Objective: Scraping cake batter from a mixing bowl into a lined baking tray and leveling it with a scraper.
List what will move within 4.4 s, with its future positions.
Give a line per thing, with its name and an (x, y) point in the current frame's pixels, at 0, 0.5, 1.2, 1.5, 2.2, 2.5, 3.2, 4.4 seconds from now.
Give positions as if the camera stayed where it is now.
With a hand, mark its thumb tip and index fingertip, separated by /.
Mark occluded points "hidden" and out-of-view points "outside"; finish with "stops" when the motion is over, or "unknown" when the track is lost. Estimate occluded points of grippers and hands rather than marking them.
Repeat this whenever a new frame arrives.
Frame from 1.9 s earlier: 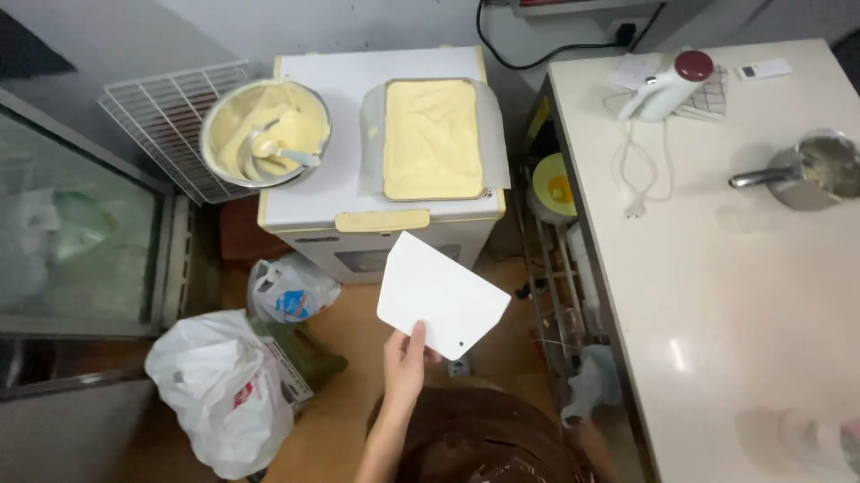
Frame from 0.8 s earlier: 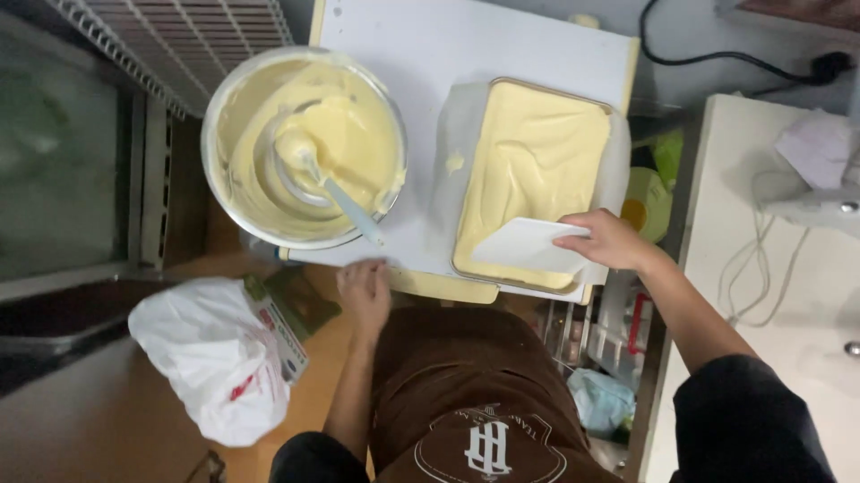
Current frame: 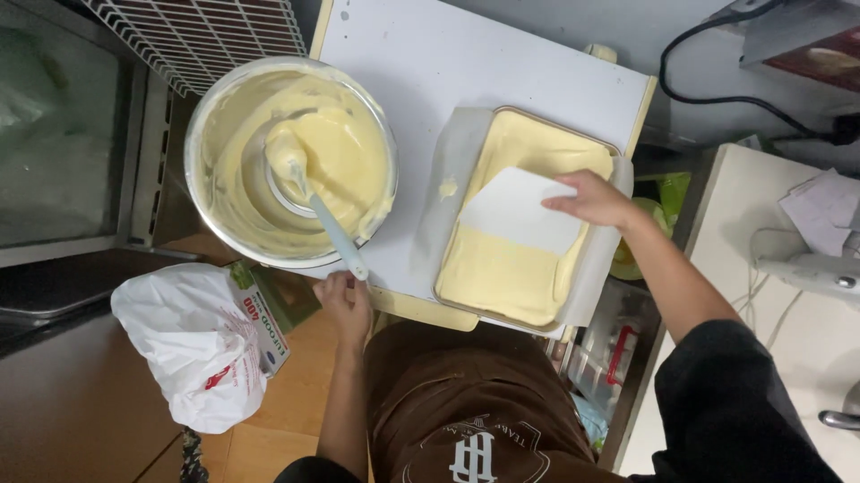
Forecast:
white plastic dough scraper: (524, 212) (556, 137) (538, 167) (542, 169) (642, 209) (619, 159) (550, 241) (564, 186)
left hand: (363, 276)/(360, 280) (362, 271)/(361, 278) (363, 269)/(359, 283) (369, 269)/(364, 280) (372, 271)/(372, 271) (373, 275)/(370, 275) (375, 279)/(371, 281) (379, 286)/(372, 292)
right hand: (552, 209)/(548, 202) (578, 135)/(582, 121) (556, 177)/(561, 168) (557, 180)/(564, 173) (662, 228)/(664, 220) (649, 187)/(649, 171) (580, 256)/(559, 247) (593, 200)/(572, 192)

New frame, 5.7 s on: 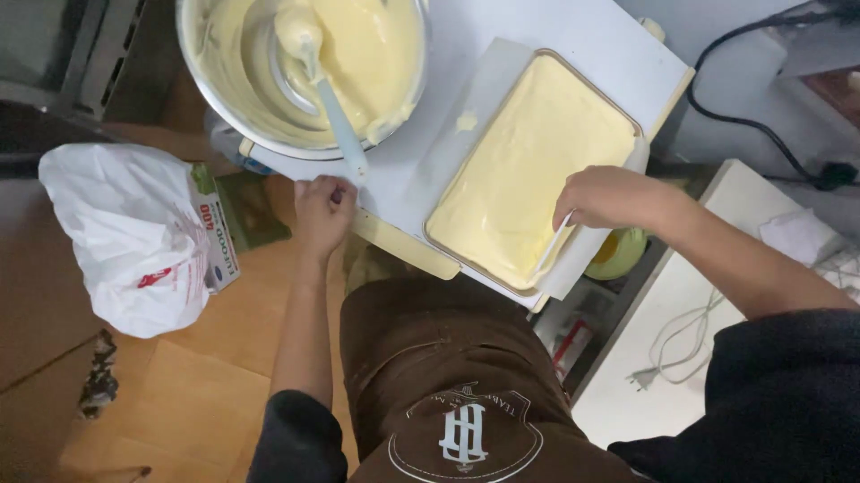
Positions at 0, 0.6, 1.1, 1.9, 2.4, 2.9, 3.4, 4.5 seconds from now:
white plastic dough scraper: (552, 248) (478, 191) (511, 214) (582, 92) (564, 131) (501, 226) (567, 121) (591, 70)
right hand: (571, 220)/(557, 229) (513, 171)/(506, 172) (549, 206)/(539, 201) (617, 96)/(617, 81) (604, 142)/(605, 126) (534, 225)/(525, 212) (597, 123)/(596, 104) (628, 75)/(624, 58)

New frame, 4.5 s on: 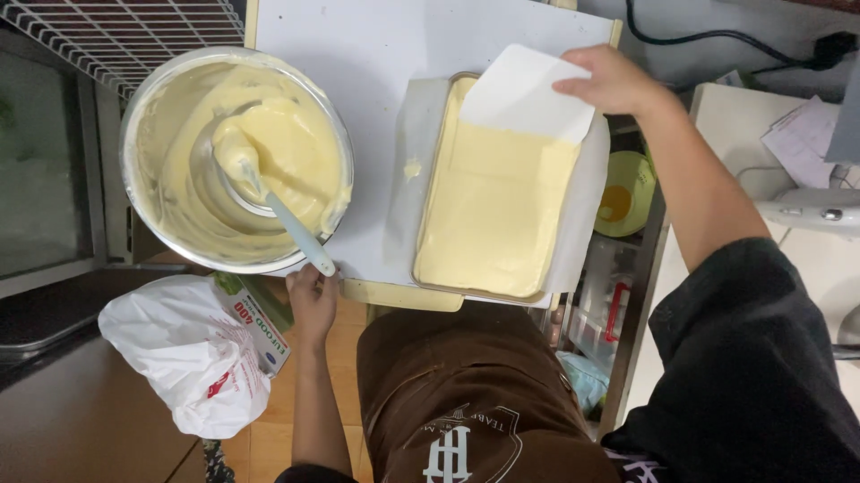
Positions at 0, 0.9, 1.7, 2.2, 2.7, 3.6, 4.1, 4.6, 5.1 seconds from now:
white plastic dough scraper: (528, 95) (539, 104) (598, 139) (512, 189) (501, 110) (493, 159) (449, 167) (623, 203) (641, 242)
steel mixing bowl: (236, 160) (236, 160) (245, 159) (307, 128) (349, 167) (309, 184) (297, 187) (277, 180) (268, 188)
light blue spatula: (274, 201) (274, 201) (279, 200) (347, 160) (366, 225) (310, 257) (300, 268) (296, 251) (309, 247)
left hand: (335, 273)/(334, 267) (337, 273)/(335, 268) (177, 262)/(190, 233) (225, 224)/(245, 194) (249, 251)/(274, 219) (222, 277)/(249, 248) (202, 291)/(231, 256) (211, 272)/(226, 243) (220, 286)/(228, 254)
right hand: (564, 91)/(556, 75) (581, 109)/(578, 95) (611, 173)/(626, 160) (526, 208)/(528, 207) (520, 148)/(520, 139) (482, 196)/(486, 184) (459, 174)/(449, 157) (635, 246)/(648, 227) (683, 271)/(686, 254)

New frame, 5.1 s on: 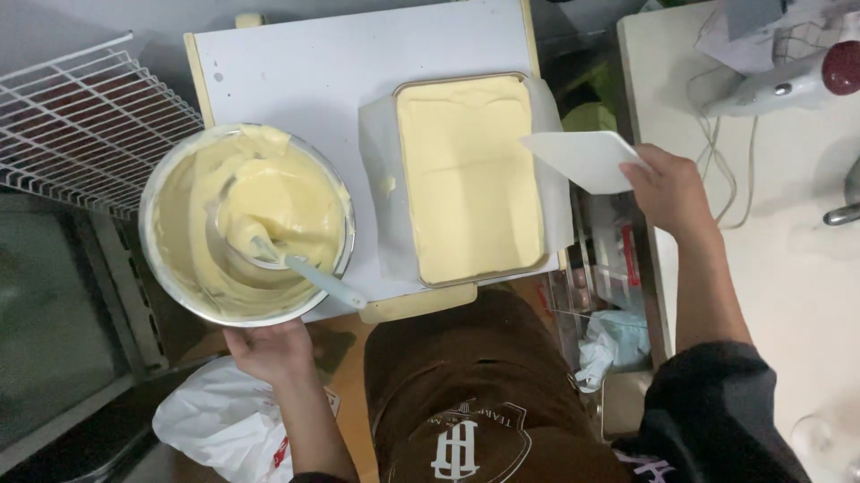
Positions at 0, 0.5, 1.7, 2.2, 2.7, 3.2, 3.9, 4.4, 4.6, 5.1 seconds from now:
white plastic dough scraper: (589, 160) (594, 111) (648, 173) (688, 171) (637, 127) (388, 104) (225, 246) (96, 318) (142, 253) (153, 220)
steel mixing bowl: (247, 225) (263, 223) (263, 223) (268, 221) (268, 212) (275, 243) (156, 262) (156, 262) (247, 274) (210, 293)
light blue spatula: (297, 264) (317, 253) (317, 253) (322, 245) (325, 219) (327, 247) (319, 255) (313, 262) (304, 275) (312, 239)
left hand: (234, 325)/(234, 297) (339, 318)/(347, 309) (344, 295)/(350, 295) (251, 315)/(247, 281) (228, 322)/(227, 288) (232, 331)/(250, 304) (276, 349)/(263, 329) (142, 365)/(173, 317) (144, 312)/(190, 275) (132, 289)/(154, 263)
right hand: (634, 170)/(632, 154) (638, 126)/(635, 111) (678, 197)/(680, 186) (695, 206)/(695, 194) (675, 155)/(669, 133) (449, 136)/(445, 99) (282, 286)/(282, 233) (361, 301)/(372, 274) (346, 309)/(348, 274) (361, 258)/(340, 235)

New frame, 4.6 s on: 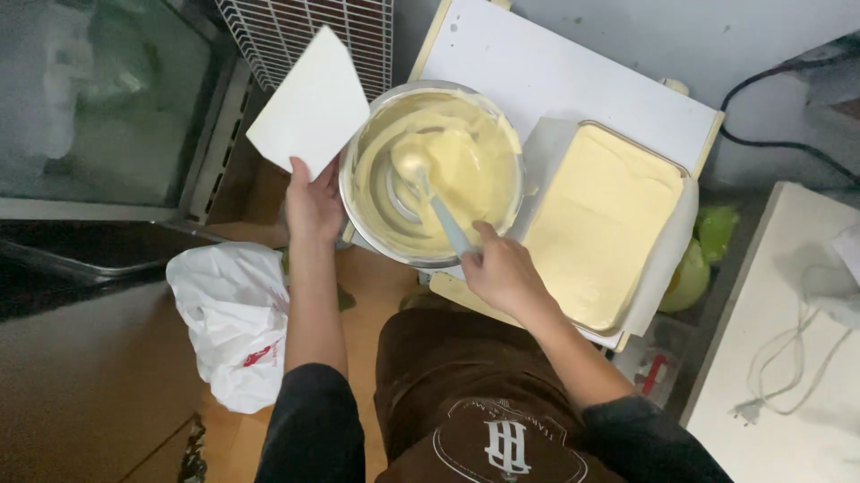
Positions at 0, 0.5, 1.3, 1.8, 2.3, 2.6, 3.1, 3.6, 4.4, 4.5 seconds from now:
white plastic dough scraper: (312, 107) (372, 84) (589, 74) (602, 92) (551, 58) (556, 65) (581, 78) (612, 87) (727, 149) (722, 151)
steel mixing bowl: (430, 174) (436, 166) (561, 169) (588, 179) (571, 152) (576, 161) (569, 169) (597, 182) (597, 203) (592, 205)
light blue spatula: (439, 208) (479, 182) (628, 211) (661, 225) (637, 256) (620, 249) (650, 252) (656, 246) (594, 255) (578, 264)
left hand: (283, 157)/(327, 151) (321, 128)/(338, 120) (485, 51)/(503, 81) (503, 50)/(511, 82) (470, 38)/(490, 55) (470, 43)/(486, 66) (483, 42)/(493, 74) (512, 41)/(503, 82) (638, 110)/(586, 158) (636, 116)/(582, 164)
right hand: (467, 257)/(478, 230) (530, 219)/(516, 191) (687, 245)/(673, 223) (701, 270)/(700, 243) (694, 300)/(687, 286) (664, 302)/(657, 277) (693, 308)/(692, 287) (721, 293)/(718, 272) (635, 296)/(628, 274) (628, 302)/(616, 283)

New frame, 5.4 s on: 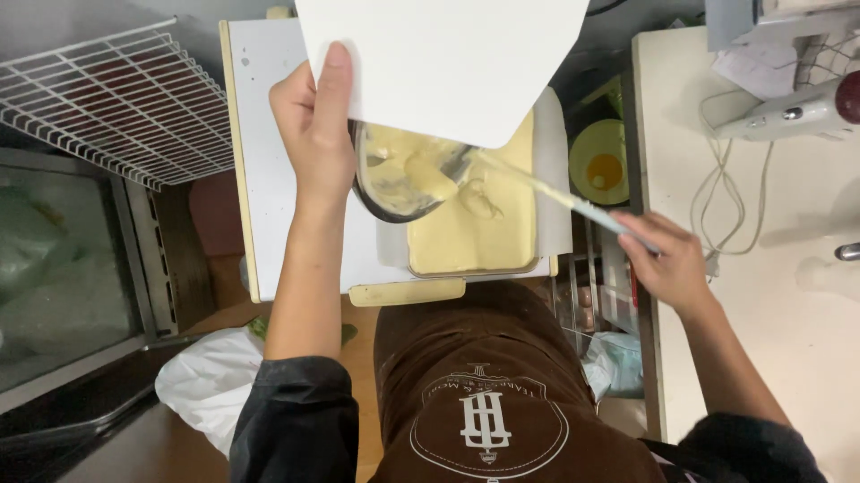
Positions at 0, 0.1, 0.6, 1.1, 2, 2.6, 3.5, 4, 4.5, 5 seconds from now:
white plastic dough scraper: (441, 56) (438, 54) (483, 60) (449, 55) (482, 39) (509, 38) (601, 90) (580, 97) (579, 93) (585, 105)
steel mixing bowl: (414, 154) (420, 152) (429, 158) (429, 149) (470, 140) (469, 143) (438, 69) (450, 77) (434, 72) (447, 81)
light blue spatula: (567, 200) (568, 173) (578, 132) (553, 164) (555, 116) (605, 95) (545, 172) (526, 197) hidden hidden
left hand: (337, 56)/(341, 117) (338, 52)/(349, 111) (362, 45)/(379, 103) (343, 34)/(361, 91) (371, 5)/(401, 37) (394, 9)/(400, 70) (492, 99)/(457, 157) (517, 133)/(456, 175) (498, 117)/(447, 174) (506, 120)/(470, 168)
right hand: (619, 234)/(612, 213) (623, 204)/(614, 184) (613, 140)/(601, 123) (602, 192)/(591, 169) (571, 130)/(564, 104) (630, 87)/(616, 74) (626, 161)/(621, 156) (572, 217)/(562, 201) (563, 200)/(564, 181) (597, 181)/(596, 170)

